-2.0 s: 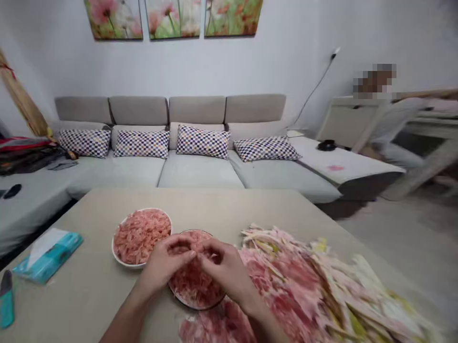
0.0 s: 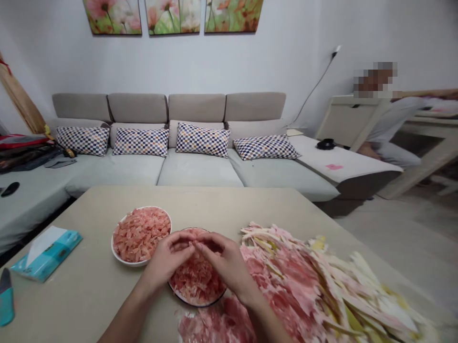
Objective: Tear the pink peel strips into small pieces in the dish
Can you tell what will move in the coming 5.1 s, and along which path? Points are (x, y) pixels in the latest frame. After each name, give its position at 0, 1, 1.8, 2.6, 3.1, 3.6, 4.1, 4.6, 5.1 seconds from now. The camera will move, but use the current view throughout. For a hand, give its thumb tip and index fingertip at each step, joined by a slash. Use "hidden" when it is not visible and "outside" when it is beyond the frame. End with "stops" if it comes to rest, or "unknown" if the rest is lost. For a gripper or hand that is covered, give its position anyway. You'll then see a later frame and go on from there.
left hand: (197, 247)/(196, 240) (197, 252)/(195, 247) (189, 246)/(186, 244) (194, 243)/(189, 245) (188, 240)/(189, 236) (182, 240)/(193, 232) (190, 248)/(198, 243) (185, 246)/(194, 236) (153, 257)/(160, 256)
right hand: (197, 244)/(192, 241) (204, 244)/(198, 247) (224, 239)/(220, 241) (192, 255)/(188, 242) (207, 242)/(201, 240) (212, 241)/(206, 239) (201, 246)/(193, 244) (204, 247)/(194, 243) (203, 247)/(196, 249)

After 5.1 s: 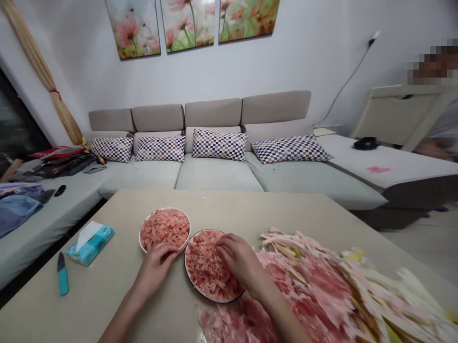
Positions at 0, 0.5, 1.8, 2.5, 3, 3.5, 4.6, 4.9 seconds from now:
pink peel piece: hidden hidden (160, 225) (211, 244) (211, 240) (212, 241) (215, 247) (215, 250)
left hand: (176, 252)/(182, 252) (151, 248)/(153, 248) (165, 225)/(160, 225) (207, 239)/(206, 238) (200, 235)/(197, 231) (204, 237)/(203, 233) (213, 249)/(212, 246) (213, 252)/(213, 250)
right hand: (222, 247)/(215, 248) (225, 242)/(216, 240) (222, 247)/(212, 245) (217, 239)/(211, 235) (223, 238)/(218, 235) (222, 243)/(216, 238) (217, 248)/(211, 245) (219, 252)/(213, 252)

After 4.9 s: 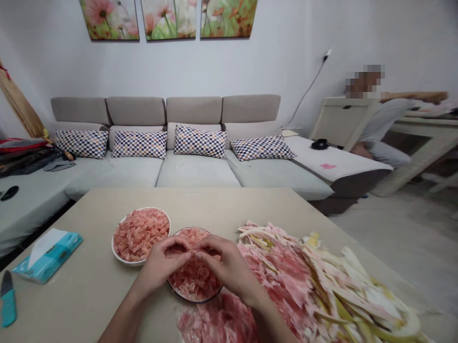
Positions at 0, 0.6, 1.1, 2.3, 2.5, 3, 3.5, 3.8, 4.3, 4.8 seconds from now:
left hand: (191, 252)/(191, 250) (188, 246)/(190, 243) (185, 242)/(190, 236) (182, 240)/(190, 236) (193, 249)/(196, 240) (196, 250)/(195, 243) (190, 244)/(189, 242) (186, 241)/(187, 241) (183, 240)/(183, 240) (183, 241)/(183, 242)
right hand: (197, 252)/(191, 252) (207, 243)/(202, 244) (206, 243)/(202, 244) (206, 243)/(202, 241) (198, 247)/(195, 240) (195, 246)/(196, 245) (195, 244)/(188, 243) (204, 239)/(201, 237) (206, 241)/(203, 239) (206, 242)/(203, 240)

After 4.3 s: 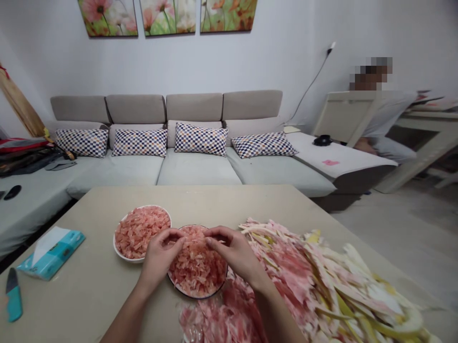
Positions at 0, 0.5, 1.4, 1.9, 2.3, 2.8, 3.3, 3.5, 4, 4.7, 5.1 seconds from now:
pink peel piece: hidden hidden hidden hidden hidden (192, 250) (198, 253) (196, 257) (193, 256) (203, 249) (192, 250)
left hand: (184, 237)/(184, 237) (184, 239)/(184, 239) (185, 242)/(185, 241) (185, 243)/(184, 243) (179, 240)/(186, 236) (185, 247)/(189, 245) (195, 259)/(200, 257) (192, 257)/(196, 258) (186, 263)/(191, 269) (197, 291)/(207, 289) (190, 253)/(192, 252)
right hand: (207, 238)/(204, 237) (207, 239)/(204, 237) (191, 248)/(189, 245) (200, 256)/(197, 264) (211, 324)/(206, 331) (205, 264)/(195, 254) (200, 252)/(197, 242) (198, 258)/(194, 245) (202, 257)/(196, 255) (206, 250)/(198, 235) (195, 259)/(187, 240)

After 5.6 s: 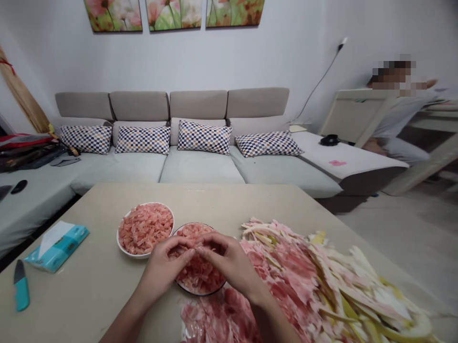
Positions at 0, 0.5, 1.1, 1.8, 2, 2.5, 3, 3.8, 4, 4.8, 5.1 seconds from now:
left hand: (195, 250)/(195, 248) (193, 250)/(193, 252) (184, 240)/(185, 240) (191, 228)/(194, 231) (188, 226)/(197, 226) (184, 227)/(197, 227) (162, 217)/(171, 218) (160, 237)/(163, 242) (165, 236)/(164, 244) (197, 244)/(199, 242) (201, 245)/(202, 242)
right hand: (197, 247)/(193, 245) (204, 238)/(201, 242) (210, 231)/(206, 229) (218, 230)/(214, 230) (213, 228)/(209, 229) (202, 226)/(196, 226) (201, 225)/(198, 229) (208, 244)/(204, 250) (207, 246)/(202, 251) (202, 241)/(196, 236) (203, 241)/(200, 243)

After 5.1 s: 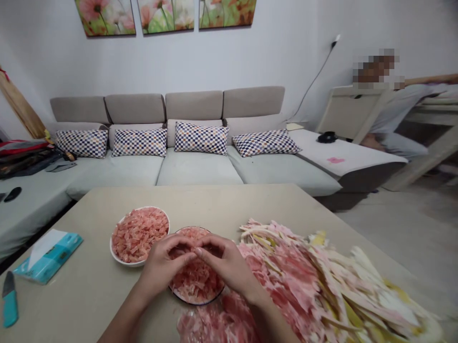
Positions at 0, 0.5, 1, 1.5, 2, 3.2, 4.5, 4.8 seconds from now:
left hand: (194, 252)/(196, 249) (190, 248)/(190, 242) (184, 239)/(186, 235) (184, 238)/(194, 231) (143, 236)/(148, 234) (143, 256)/(142, 262) (191, 254)/(191, 251) (190, 252)/(190, 251)
right hand: (196, 248)/(193, 250) (202, 241)/(199, 246) (207, 234)/(205, 233) (212, 234)/(209, 234) (203, 242)/(199, 241) (202, 250)/(194, 248) (194, 252)/(192, 246) (195, 254)/(192, 249)

